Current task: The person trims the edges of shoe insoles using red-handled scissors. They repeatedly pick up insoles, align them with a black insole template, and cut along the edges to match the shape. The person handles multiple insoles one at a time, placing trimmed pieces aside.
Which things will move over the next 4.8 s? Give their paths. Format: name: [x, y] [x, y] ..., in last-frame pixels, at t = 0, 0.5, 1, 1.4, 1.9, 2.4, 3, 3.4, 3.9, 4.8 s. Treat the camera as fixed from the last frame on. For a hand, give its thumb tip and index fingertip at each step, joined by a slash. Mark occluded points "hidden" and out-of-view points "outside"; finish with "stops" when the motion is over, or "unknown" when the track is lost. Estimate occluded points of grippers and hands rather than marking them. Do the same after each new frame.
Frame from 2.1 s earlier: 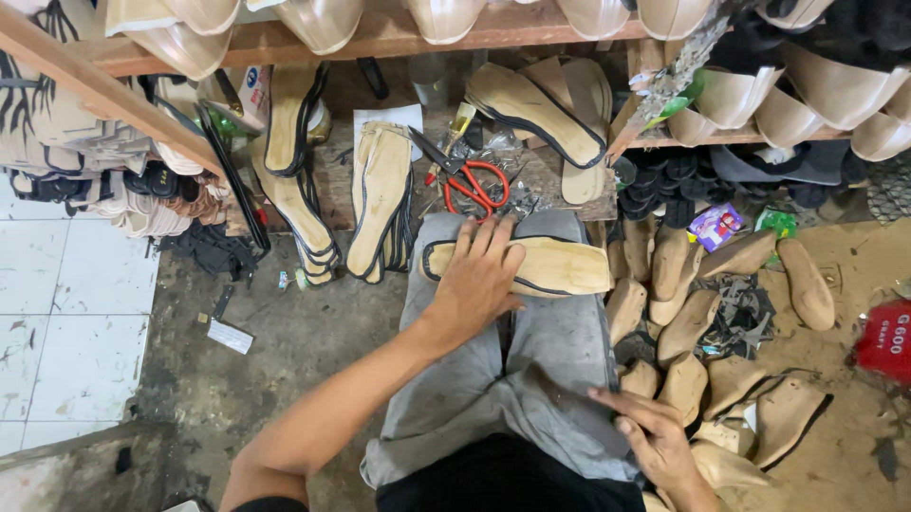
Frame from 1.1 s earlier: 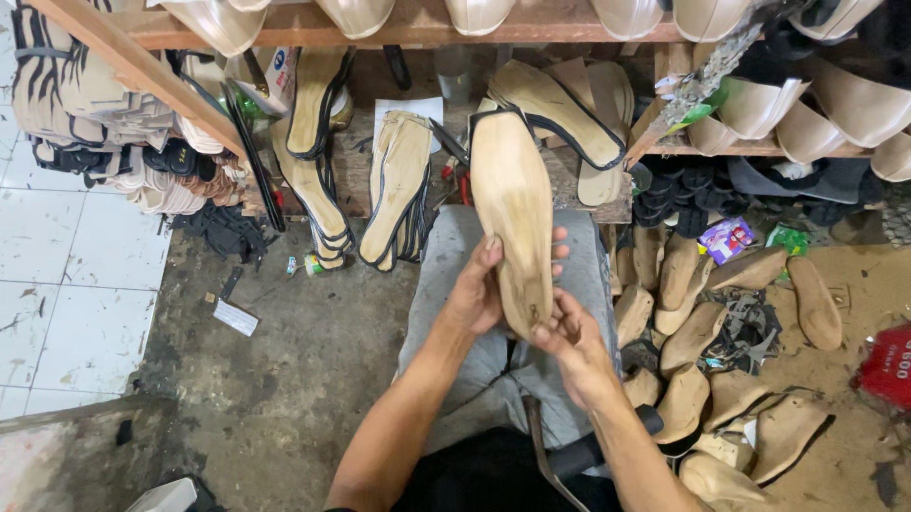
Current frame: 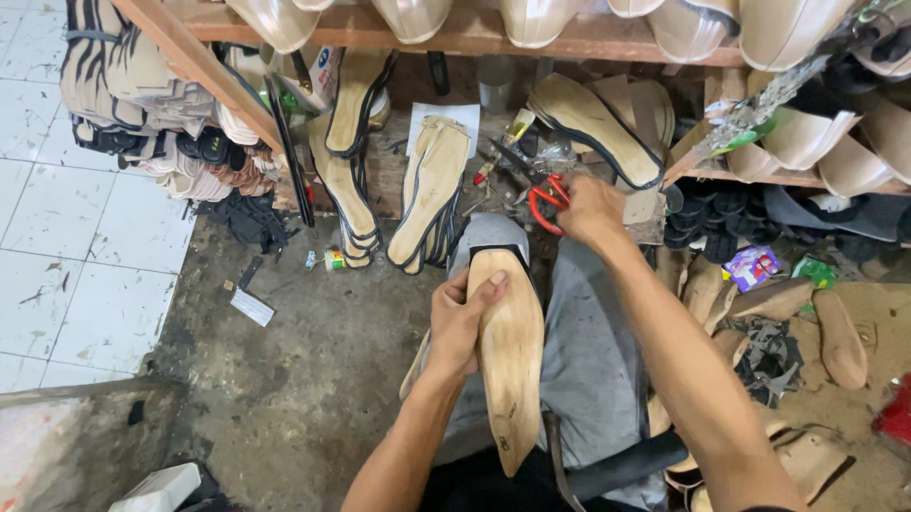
red-handled scissors: [538, 189] [591, 331] [599, 334] [613, 334] [634, 340] [627, 326] [723, 341] [730, 286] [589, 314] [587, 321]
wooden shoe last with insole attached: [507, 348] [525, 346] [527, 355] [527, 354] [498, 343] [503, 349] [557, 302] [609, 328] [467, 221] [472, 190]
left hand: [501, 277]/[505, 272] [522, 268]/[528, 260] [533, 286]/[537, 276] [556, 312]/[560, 291] [552, 326]/[556, 307] [558, 327]/[562, 310] [480, 267]/[470, 241] [577, 414]/[587, 349] [546, 272]/[516, 242] [528, 282]/[503, 231]
right hand: [566, 214]/[565, 190] [574, 346]/[591, 326] [579, 337]/[599, 332] [586, 343]/[612, 329] [611, 350]/[635, 341] [606, 339]/[633, 337] [654, 363]/[688, 340] [670, 307]/[668, 296] [567, 324]/[563, 282] [570, 320]/[585, 329]

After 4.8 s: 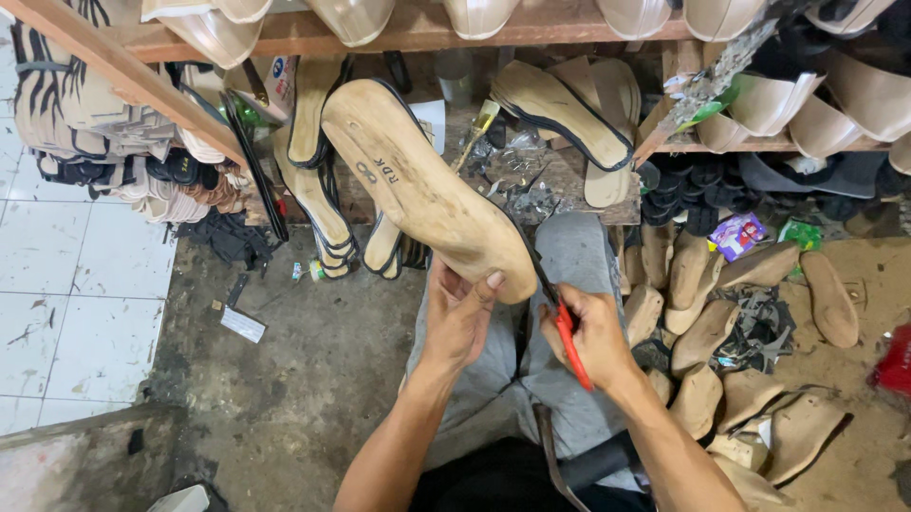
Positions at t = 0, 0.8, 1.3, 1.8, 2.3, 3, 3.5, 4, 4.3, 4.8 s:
red-handled scissors: [559, 313] [508, 171] stops
wooden shoe last with insole attached: [427, 192] [400, 202] [436, 205] [575, 236] [785, 330] [684, 373] [672, 379] stops
left hand: [496, 279]/[467, 230] [459, 250]/[438, 222] [491, 263]/[469, 231] [527, 295]/[503, 248] [486, 301]/[477, 260] [491, 298]/[485, 258] [484, 299]/[473, 260] [418, 221]/[396, 189] [391, 208]/[372, 190] [348, 193]/[336, 171]
right hand: [544, 313]/[560, 321] [521, 196]/[534, 173] [526, 210]/[511, 214] [629, 317]/[601, 296] [769, 383]/[750, 376] [688, 376]/[669, 389] [664, 387]/[658, 403] [669, 303]/[674, 290] [551, 318]/[547, 293] [535, 325]/[530, 313]

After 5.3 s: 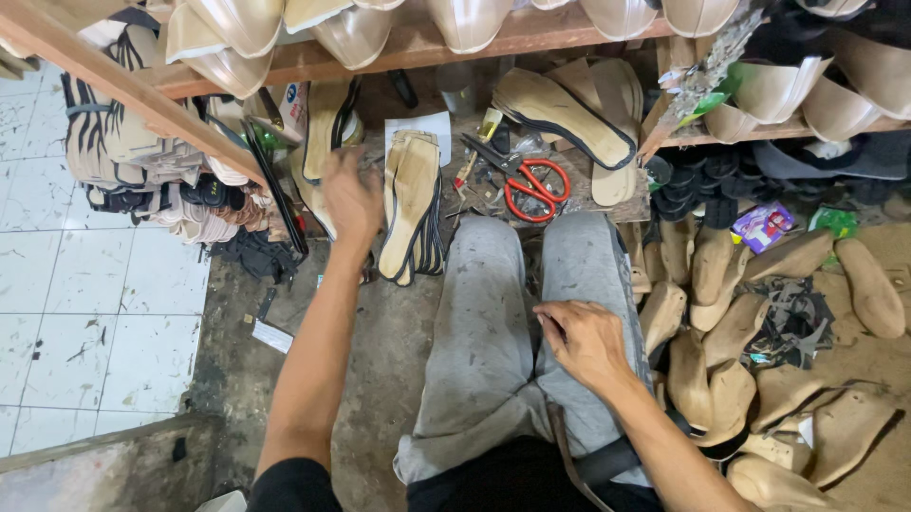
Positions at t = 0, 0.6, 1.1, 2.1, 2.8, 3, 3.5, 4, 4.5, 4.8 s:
black and tan insole: hidden hidden [322, 199] [473, 257] [540, 271] [546, 272] [557, 259] stops
left hand: [372, 172]/[361, 151] [416, 228]/[389, 206] [356, 223]/[314, 208] [531, 303]/[526, 265] [515, 230]/[568, 232] [524, 228]/[572, 230] [533, 216]/[581, 221] [539, 212]/[583, 218] [537, 213]/[580, 216] [529, 219]/[580, 220]
right hand: [544, 321]/[539, 311] [543, 321]/[539, 311] [539, 319]/[536, 310] [546, 319]/[548, 316] [714, 277]/[705, 278] [670, 305]/[657, 299] [675, 241]/[672, 233] [652, 258]/[658, 258] [683, 245]/[692, 243] [706, 273]/[706, 266]

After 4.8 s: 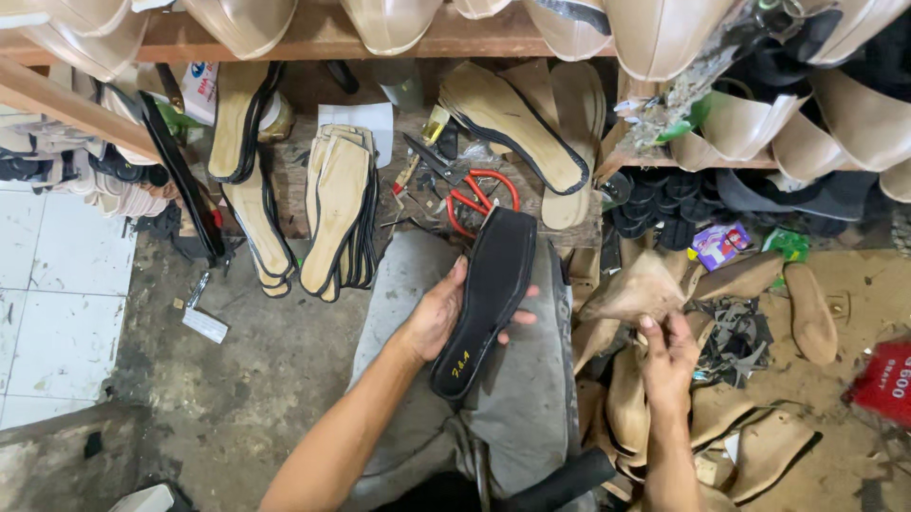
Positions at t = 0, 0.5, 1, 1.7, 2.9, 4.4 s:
bare wooden shoe last: [638, 292] [493, 381] [514, 343] [508, 319] [515, 319] [516, 316]
black and tan insole: [487, 302] [459, 345] [394, 327] stops
left hand: [456, 258]/[517, 258] [455, 365]/[477, 345] [389, 320]/[390, 297] [336, 283]/[317, 259] [230, 225]/[195, 205] [235, 235]/[188, 222]
right hand: [649, 314]/[651, 305] [510, 439]/[561, 368] [516, 409]/[538, 351] [504, 374]/[533, 324] [513, 369]/[539, 325] [512, 366]/[538, 322]

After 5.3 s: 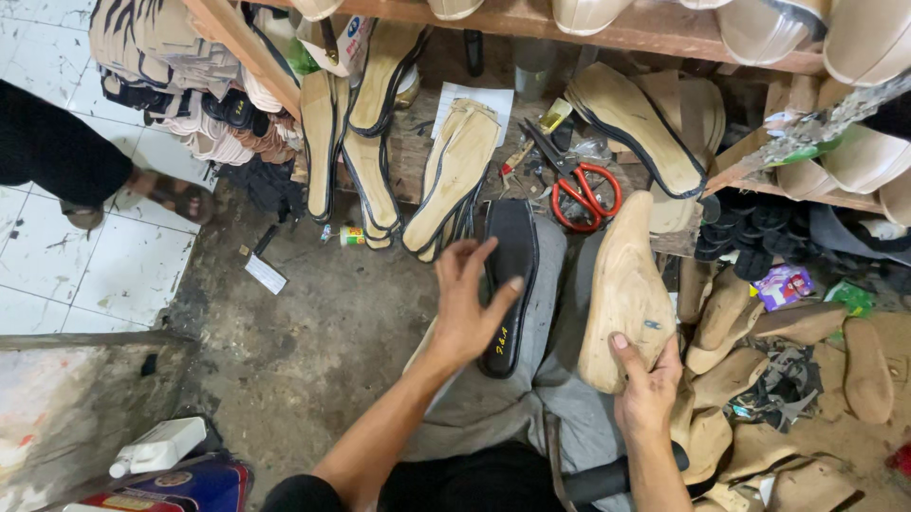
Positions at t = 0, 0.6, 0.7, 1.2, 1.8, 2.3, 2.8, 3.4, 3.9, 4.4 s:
bare wooden shoe last: [626, 294] [612, 293] [615, 294] [647, 301] [645, 296] [644, 296] [646, 299] [500, 468] [508, 464] [508, 464]
black and tan insole: [508, 284] [516, 253] [537, 265] [564, 312] stops
stack of black and tan insoles: [372, 182] [372, 182] [372, 182] [372, 182] [370, 169] [365, 167] [372, 209] [470, 241] [576, 255] [558, 262]
left hand: [510, 286]/[486, 244] [504, 279]/[494, 245] [523, 289]/[510, 250] [506, 254]/[503, 229] [397, 190]/[353, 157] [384, 189]/[351, 157] [378, 247]/[357, 210] [438, 268]/[480, 238] [558, 290]/[568, 246] [544, 286]/[550, 244]
right hand: [617, 340]/[648, 307] [602, 341]/[628, 310] [607, 342]/[636, 309] [639, 350]/[669, 313] [635, 343]/[665, 309] [634, 342]/[662, 310] [638, 345]/[665, 313] [550, 493]/[526, 443] [551, 362]/[584, 311] [629, 356]/[617, 329]

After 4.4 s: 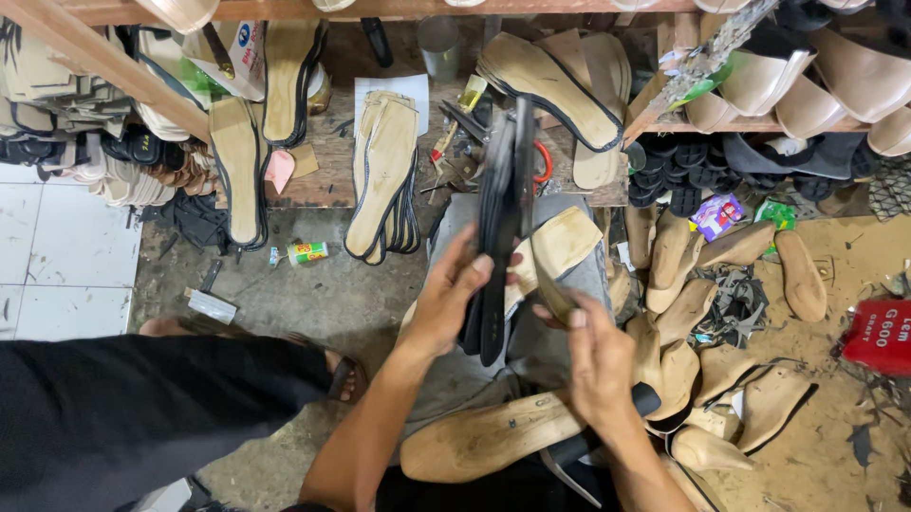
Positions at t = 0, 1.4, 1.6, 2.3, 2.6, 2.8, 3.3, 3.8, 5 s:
stack of black and tan insoles: [492, 235] [515, 222] [497, 222] [491, 235] [503, 252] [500, 257] [469, 242] [440, 218] [512, 277]
black and tan insole: [531, 220] [566, 272] [566, 272] hidden hidden hidden hidden hidden hidden
black and tan insole: hidden [533, 220] [546, 254] [562, 278] stops
black and tan insole: hidden hidden hidden hidden [516, 259] [513, 272] [539, 270] [522, 277] [512, 281]
left hand: [486, 261]/[486, 220] [501, 260]/[508, 223] [485, 242]/[491, 212] [484, 270]/[481, 225] [495, 284]/[494, 239] [490, 279]/[496, 241] [451, 264]/[457, 232] [434, 256]/[437, 215] [490, 321]/[492, 241]
right hand: [578, 310]/[564, 288] [557, 334]/[535, 272] [580, 336]/[564, 276] [510, 350]/[545, 287] [522, 346]/[514, 272] [536, 342]/[524, 285] [597, 365]/[559, 314] [504, 377]/[502, 337] [577, 386]/[551, 280]

